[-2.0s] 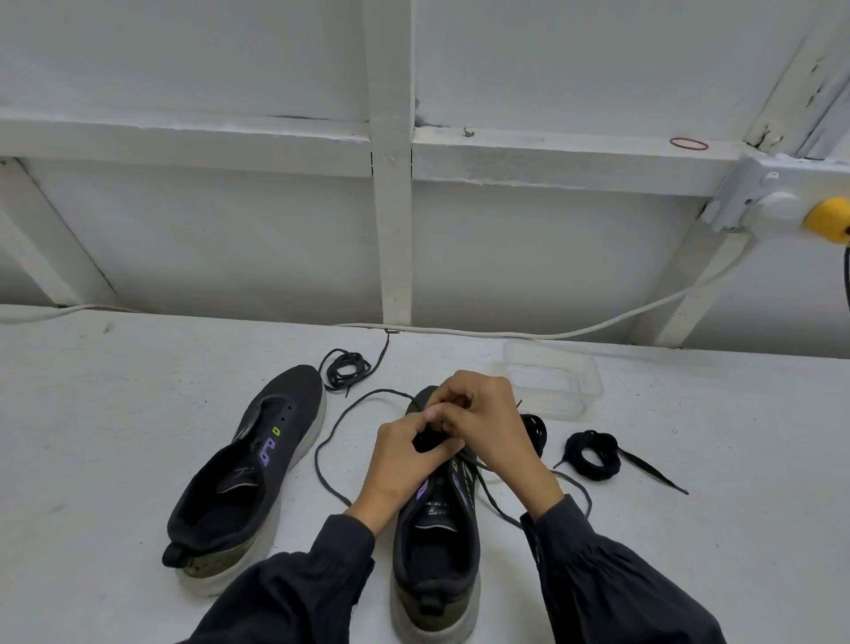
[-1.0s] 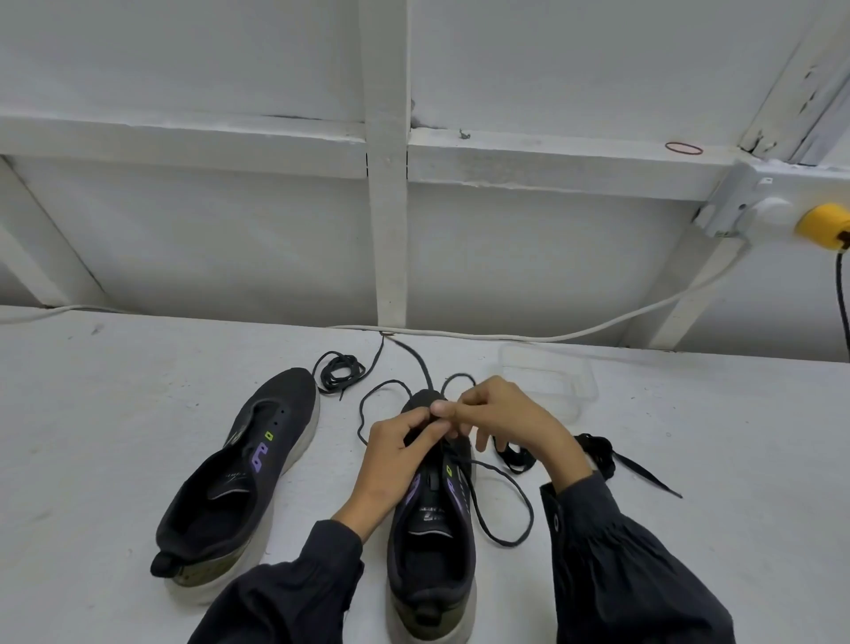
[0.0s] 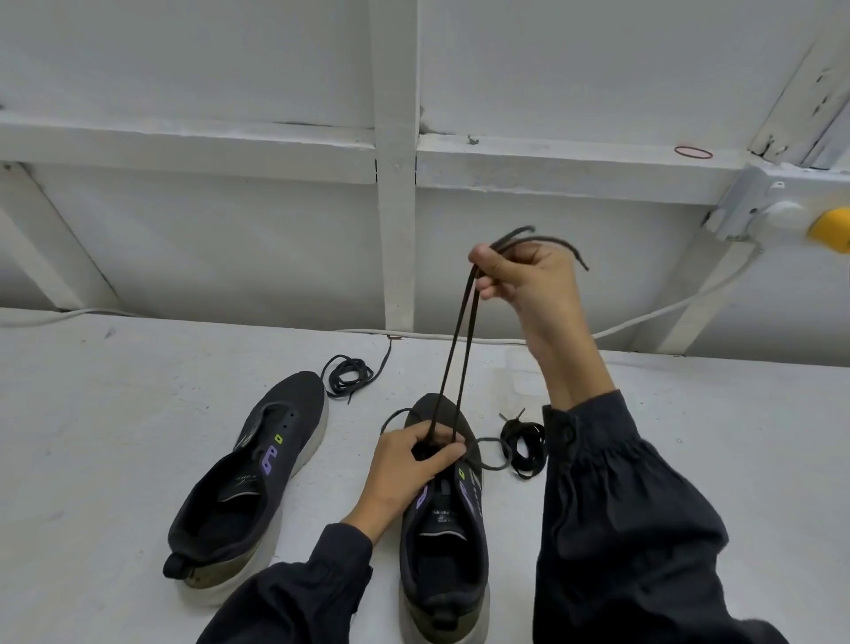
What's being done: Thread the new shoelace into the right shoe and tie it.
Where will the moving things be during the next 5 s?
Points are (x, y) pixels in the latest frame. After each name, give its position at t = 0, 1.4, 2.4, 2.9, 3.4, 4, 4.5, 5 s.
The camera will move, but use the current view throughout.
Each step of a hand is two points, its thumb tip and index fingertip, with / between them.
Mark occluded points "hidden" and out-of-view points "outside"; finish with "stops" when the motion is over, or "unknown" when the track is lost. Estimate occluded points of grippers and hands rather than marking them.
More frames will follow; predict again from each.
dark grey shoelace: (462, 339) (440, 394) (442, 395) (445, 367) (444, 365) (447, 435) (448, 443) (451, 436)
left hand: (462, 447)/(464, 440) (453, 422)/(462, 432) (473, 457)/(462, 416) (465, 461)/(459, 431) (462, 446)/(441, 439) (384, 433)/(384, 418) (346, 505)/(365, 440) (456, 406)/(456, 394)
right hand: (471, 256)/(471, 262) (436, 336)/(436, 360) (430, 365)/(435, 382) (441, 320)/(454, 333) (443, 315)/(453, 328) (533, 421)/(511, 385) (527, 532)/(517, 523) (469, 378)/(461, 373)

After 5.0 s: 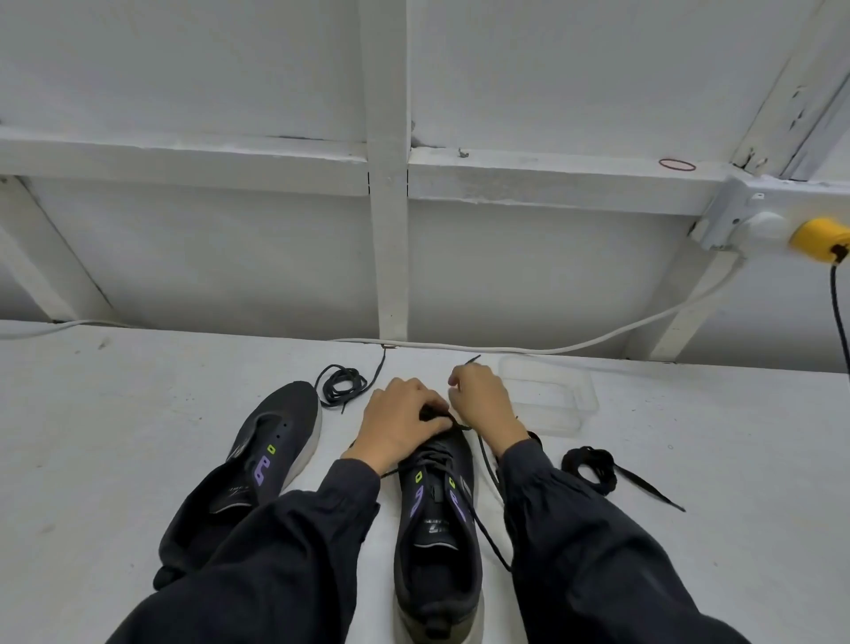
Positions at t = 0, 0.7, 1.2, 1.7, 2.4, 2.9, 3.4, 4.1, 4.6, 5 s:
dark grey shoelace: (445, 445) (446, 465) (449, 462) (442, 469) (440, 466) (439, 463) (446, 469) (442, 463) (440, 459) (429, 454)
left hand: (449, 415)/(449, 403) (392, 488)/(413, 481) (448, 465)/(447, 461) (396, 479)/(420, 473) (406, 478)/(413, 473) (397, 468)/(415, 449) (434, 474)/(430, 485) (441, 483)/(435, 496) (417, 447)/(429, 460) (390, 470)/(402, 458)
right hand: (462, 387)/(454, 382) (492, 473)/(463, 463) (446, 448)/(454, 434) (470, 468)/(458, 471) (471, 490)/(460, 483) (463, 485)/(463, 491) (459, 480)/(459, 488) (447, 485)/(456, 470) (436, 485)/(445, 486) (424, 475)/(415, 475)

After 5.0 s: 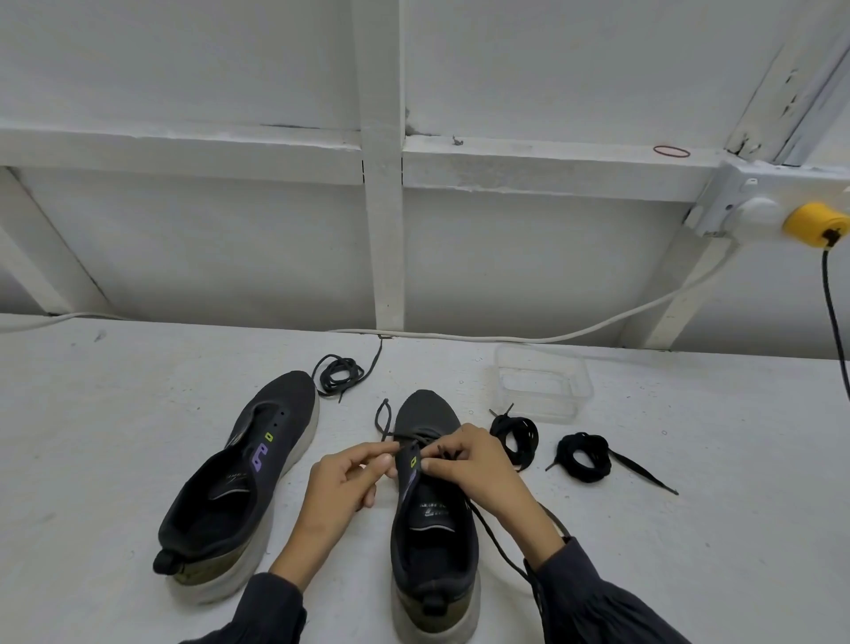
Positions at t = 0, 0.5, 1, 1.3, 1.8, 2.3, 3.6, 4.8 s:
dark grey shoelace: (425, 441) (425, 443) (424, 444) (424, 445) (423, 450) (428, 443) (427, 449) (442, 432)
left hand: (387, 457)/(399, 445) (400, 461)/(409, 465) (404, 457)/(411, 462) (412, 457)/(413, 462) (427, 459)/(428, 444) (407, 457)/(420, 447) (454, 460)/(451, 424) (448, 428)/(464, 435)
right hand: (421, 461)/(412, 461) (416, 462)/(413, 461) (420, 464)/(413, 460) (418, 466)/(413, 464) (421, 454)/(423, 460) (438, 437)/(434, 440) (431, 444)/(424, 441) (426, 417)/(434, 405)

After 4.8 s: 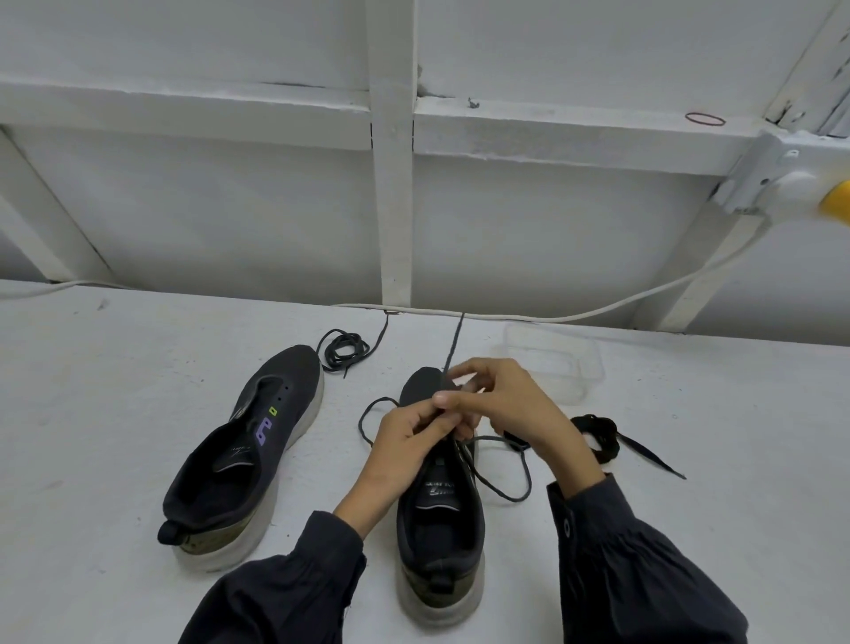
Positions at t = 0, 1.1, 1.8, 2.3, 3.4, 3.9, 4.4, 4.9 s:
dark grey shoelace: (449, 412) (442, 381) (444, 403) (440, 384) (442, 386) (441, 355) (439, 348) (445, 361)
left hand: (455, 408)/(472, 415) (451, 412)/(468, 421) (461, 423)/(468, 418) (452, 414)/(466, 422) (473, 442)/(463, 404) (472, 446)/(463, 418) (475, 445)/(458, 405) (427, 365)/(447, 360)
right hand: (433, 395)/(441, 384) (452, 326)/(460, 286) (435, 374)/(445, 383) (440, 334)/(446, 362) (429, 351)/(436, 363) (434, 299)/(439, 308) (440, 287)/(438, 297) (452, 353)/(443, 335)

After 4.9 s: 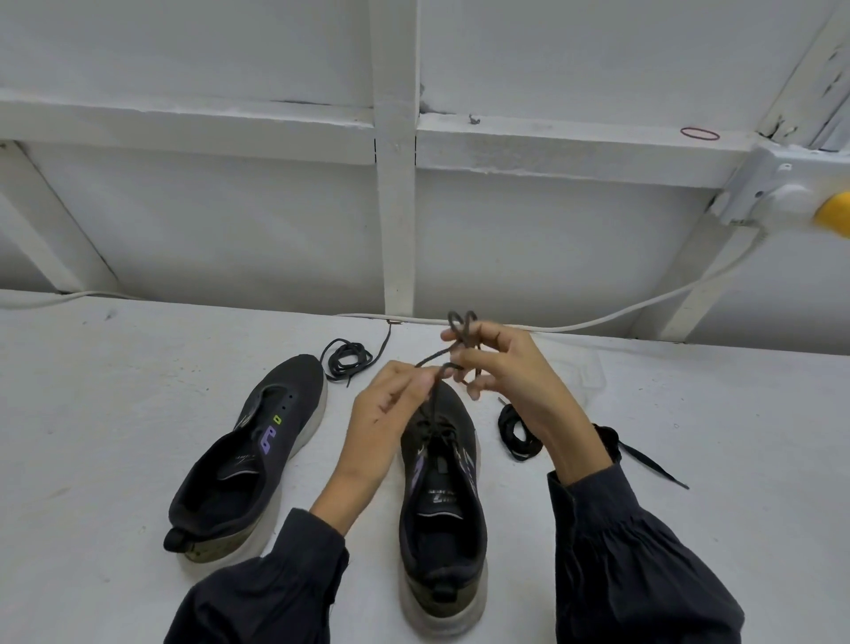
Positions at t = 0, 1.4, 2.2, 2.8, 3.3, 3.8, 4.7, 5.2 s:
dark grey shoelace: (448, 369) (443, 431) (457, 441) (454, 450) (458, 456) (459, 457) (443, 439) (433, 437)
left hand: (429, 373)/(449, 369) (426, 397)/(437, 386) (421, 399)/(440, 391) (426, 447)/(435, 444) (455, 465)/(461, 457) (455, 464)/(458, 455) (444, 436)/(444, 429) (407, 457)/(416, 454)
right hand: (454, 361)/(445, 344) (491, 392)/(481, 386) (478, 396)/(467, 366) (479, 464)/(474, 466) (480, 460)/(477, 466) (472, 461)/(471, 470) (433, 463)/(447, 466) (434, 451)/(448, 472)

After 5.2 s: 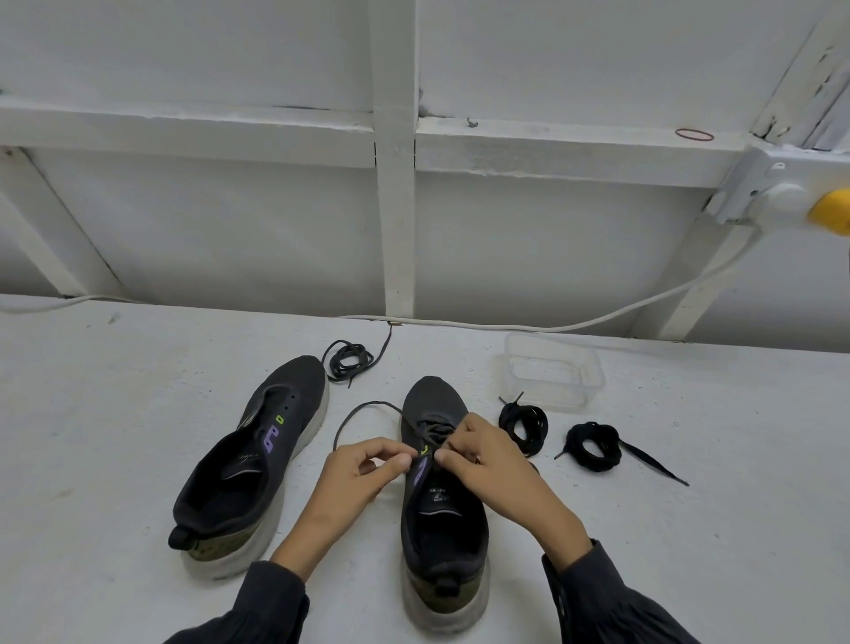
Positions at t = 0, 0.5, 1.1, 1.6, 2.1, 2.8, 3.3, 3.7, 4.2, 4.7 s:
left hand: (408, 455)/(418, 453) (412, 459)/(416, 459) (421, 448)/(418, 455) (422, 443)/(413, 450) (430, 445)/(406, 458) (429, 459)/(436, 448) (435, 448)/(437, 459) (450, 462)/(446, 450) (471, 464)/(456, 447) (471, 446)/(469, 427)
right hand: (435, 449)/(450, 470) (431, 456)/(430, 469) (432, 458)/(428, 457) (430, 459)/(426, 457) (427, 462)/(424, 462) (444, 446)/(441, 447) (433, 451)/(431, 440) (434, 444)/(433, 444) (440, 419)/(440, 420) (436, 377)/(437, 383)

